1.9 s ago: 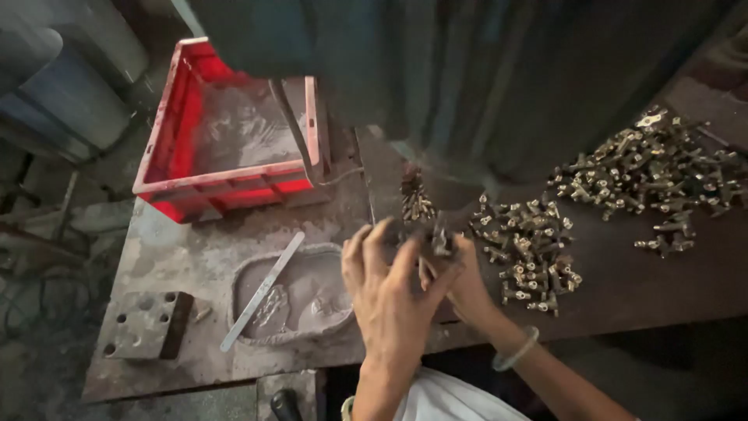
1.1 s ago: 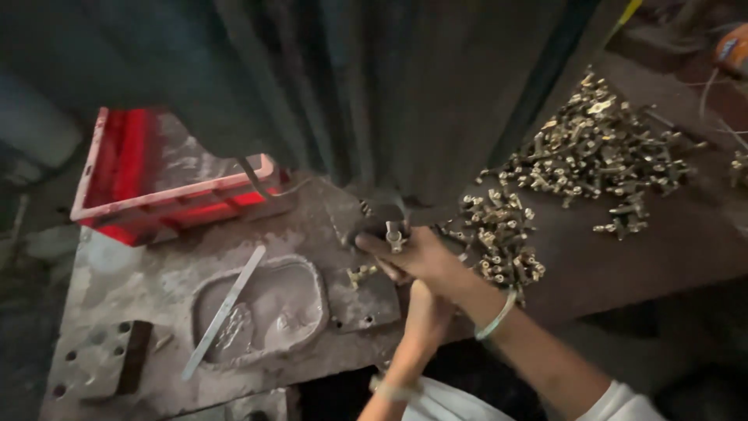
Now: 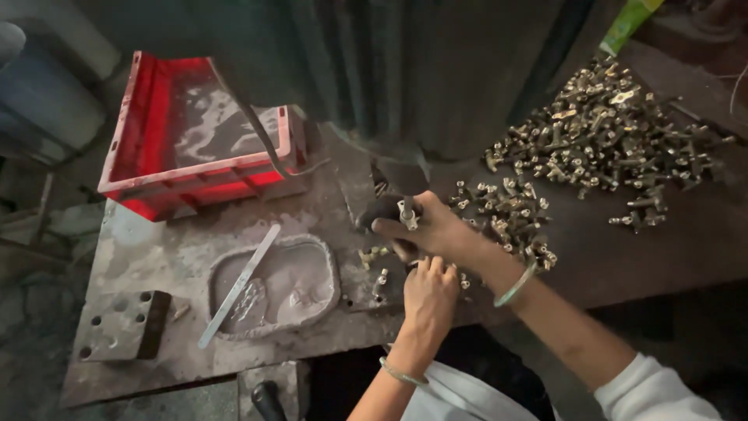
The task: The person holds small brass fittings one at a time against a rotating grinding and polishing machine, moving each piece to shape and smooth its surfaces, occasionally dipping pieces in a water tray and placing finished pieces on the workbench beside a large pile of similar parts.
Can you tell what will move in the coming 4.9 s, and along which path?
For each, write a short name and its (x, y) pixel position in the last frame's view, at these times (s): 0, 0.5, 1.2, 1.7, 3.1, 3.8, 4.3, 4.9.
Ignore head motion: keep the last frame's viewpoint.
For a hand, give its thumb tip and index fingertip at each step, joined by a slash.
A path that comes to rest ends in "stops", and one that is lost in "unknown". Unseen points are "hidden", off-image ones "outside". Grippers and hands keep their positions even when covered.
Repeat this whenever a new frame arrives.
dark rag: (383, 214) (404, 199) (389, 201) (386, 207) (395, 198) (391, 205) (415, 234) (469, 332)
brass fitting: (408, 213) (417, 213) (414, 210) (411, 214) (416, 203) (412, 213) (426, 241) (373, 260)
brass fitting: (373, 255) (373, 255) (373, 255) (373, 255) (373, 255) (362, 259) (285, 195) (191, 116)
left hand: (451, 278)/(449, 276) (434, 312)/(428, 304) (436, 279)/(430, 250) (317, 306)/(321, 292) (368, 288)/(359, 280) (363, 275)/(344, 245) (364, 281)/(372, 253) (278, 263)/(274, 252)
right hand: (373, 235)/(387, 244) (386, 203)/(399, 218) (384, 209)/(392, 217) (379, 211)/(377, 217) (383, 203)/(382, 211) (387, 209)/(385, 215) (413, 259)/(408, 261) (453, 364)/(473, 347)

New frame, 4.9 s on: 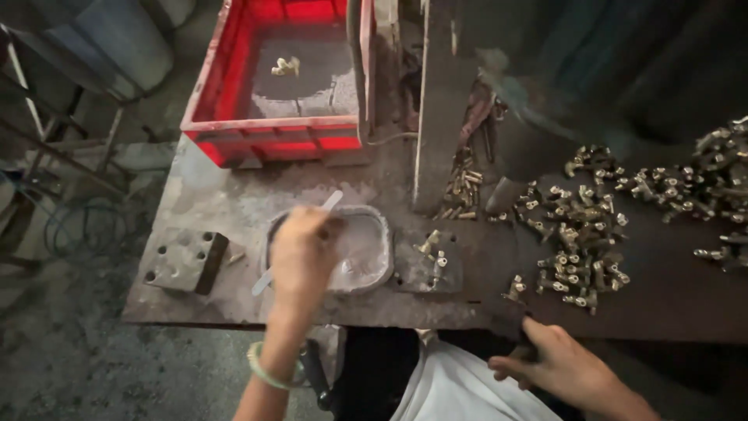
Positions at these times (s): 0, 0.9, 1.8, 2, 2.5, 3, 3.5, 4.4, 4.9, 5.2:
flat metal strip: (325, 207) (325, 207) (325, 207) (325, 207) (325, 207) (296, 238) (297, 233) (291, 267) (321, 252) (317, 279)
dark rag: (514, 333) (489, 349) (473, 344) (476, 339) (469, 332) (472, 337) (394, 272) (396, 271) (394, 272) (397, 267)
left hand: (341, 229)/(339, 218) (344, 254)/(346, 253) (335, 271)/(337, 266) (258, 315)/(265, 305) (212, 368)/(191, 358) (289, 253)/(287, 251) (288, 254)/(295, 232) (295, 291)/(312, 267) (316, 269)/(324, 253) (310, 297)/(325, 274)
right hand: (493, 361)/(514, 349) (504, 390)/(482, 377) (460, 378)/(475, 365) (460, 371)/(464, 344) (448, 370)/(452, 332) (452, 363)/(461, 346) (364, 298)/(397, 271) stops

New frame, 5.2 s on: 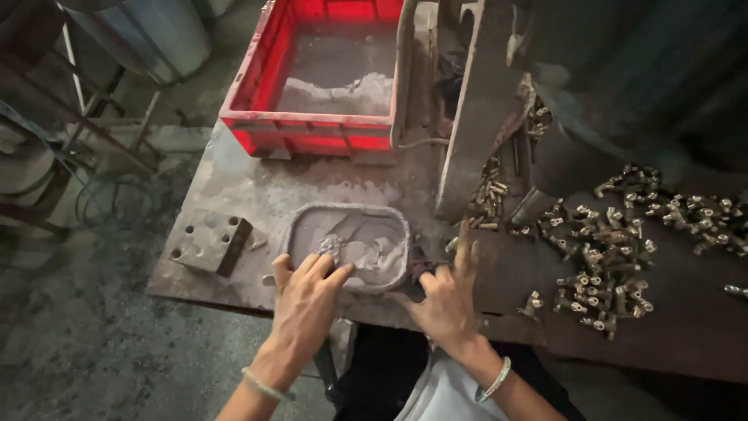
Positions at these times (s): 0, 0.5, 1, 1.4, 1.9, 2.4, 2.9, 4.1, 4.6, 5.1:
flat metal strip: (347, 269) (357, 255) (321, 275) (329, 279) (354, 273) (367, 278) (368, 251) (365, 238) (355, 269) (350, 277)
left hand: (334, 287)/(350, 266) (339, 274)/(355, 252) (289, 286)/(314, 258) (292, 288)/(323, 267) (333, 302)/(349, 266) (339, 295)/(358, 269) (339, 271)/(360, 251) (337, 248)/(359, 232) (319, 281)/(353, 261) (310, 292)/(346, 270)

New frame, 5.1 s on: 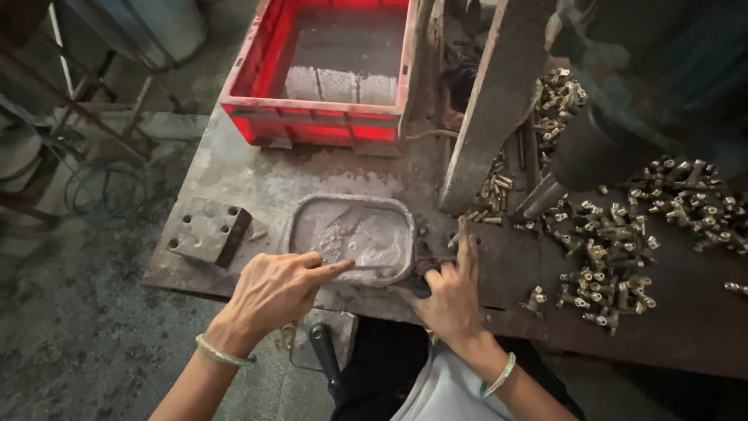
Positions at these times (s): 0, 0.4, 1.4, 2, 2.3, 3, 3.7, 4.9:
flat metal strip: (356, 268) (351, 236) (360, 239) (356, 266) (343, 268) (323, 224) (314, 240) (314, 240)
dark rag: (425, 263) (425, 262) (428, 267) (428, 267) (424, 268) (425, 268) (425, 259) (505, 246)
left hand: (316, 282)/(353, 260) (328, 247)/(347, 230) (334, 258)/(360, 234) (319, 280)/(353, 258) (303, 293)/(339, 261) (320, 250)/(323, 211) (466, 151)/(455, 126) (499, 269)/(489, 246)
right hand: (393, 290)/(424, 264) (391, 291)/(422, 264) (394, 291)/(423, 265) (392, 291)/(424, 263) (395, 291)/(425, 270) (396, 290)/(428, 270) (402, 294)/(425, 267) (497, 270)/(496, 241)

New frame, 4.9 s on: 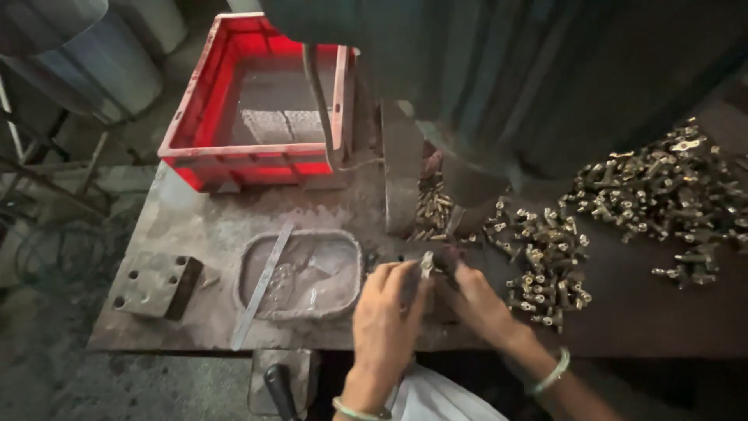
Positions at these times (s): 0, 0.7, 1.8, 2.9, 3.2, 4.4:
dark rag: (444, 260) (472, 229) (476, 216) (475, 214) (469, 237) (466, 247)
brass fitting: (428, 264) (442, 219) (451, 216) (447, 216) (443, 227) (453, 222)
brass fitting: hidden hidden (453, 291) (402, 286) stops
small brass pin: hidden hidden hidden (492, 275) (438, 246) hidden
left hand: (424, 284)/(412, 263) (491, 274)/(504, 248) (457, 307)/(454, 283) (488, 283)/(477, 262) (432, 264)/(415, 249) (468, 291)/(462, 273)
right hand: (439, 285)/(436, 256) (442, 246)/(444, 233) (460, 233)/(444, 232) (461, 236)/(447, 228) (445, 251)/(443, 247) (446, 271)/(445, 255)

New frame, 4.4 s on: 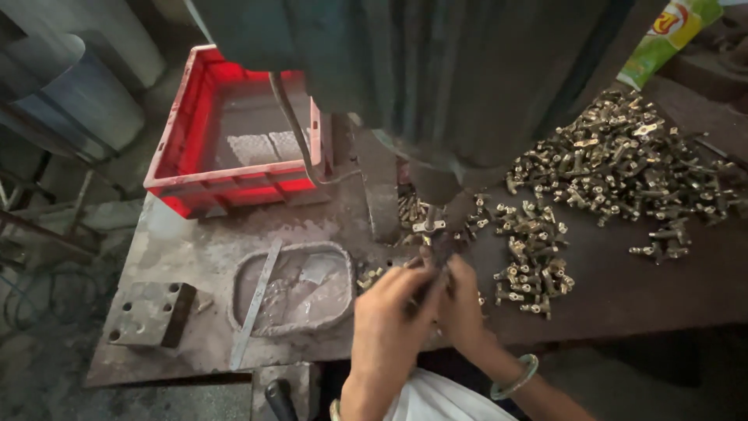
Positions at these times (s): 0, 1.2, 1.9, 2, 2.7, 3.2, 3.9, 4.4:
small brass pin: hidden hidden hidden hidden hidden (408, 287) (373, 294) (355, 298)
left hand: (443, 290)/(436, 273) (434, 267)/(426, 249) (435, 249)/(431, 239) (448, 256)/(440, 249) (444, 270)/(439, 262) (394, 296)/(406, 295) (325, 303)/(331, 292) (344, 319)/(346, 307)
right hand: (428, 273)/(425, 258) (432, 278)/(432, 266) (438, 277)/(443, 268) (432, 278)/(444, 280) (446, 269)/(437, 274) (434, 249)/(427, 251) (434, 243)/(425, 246) (433, 248)/(421, 246)

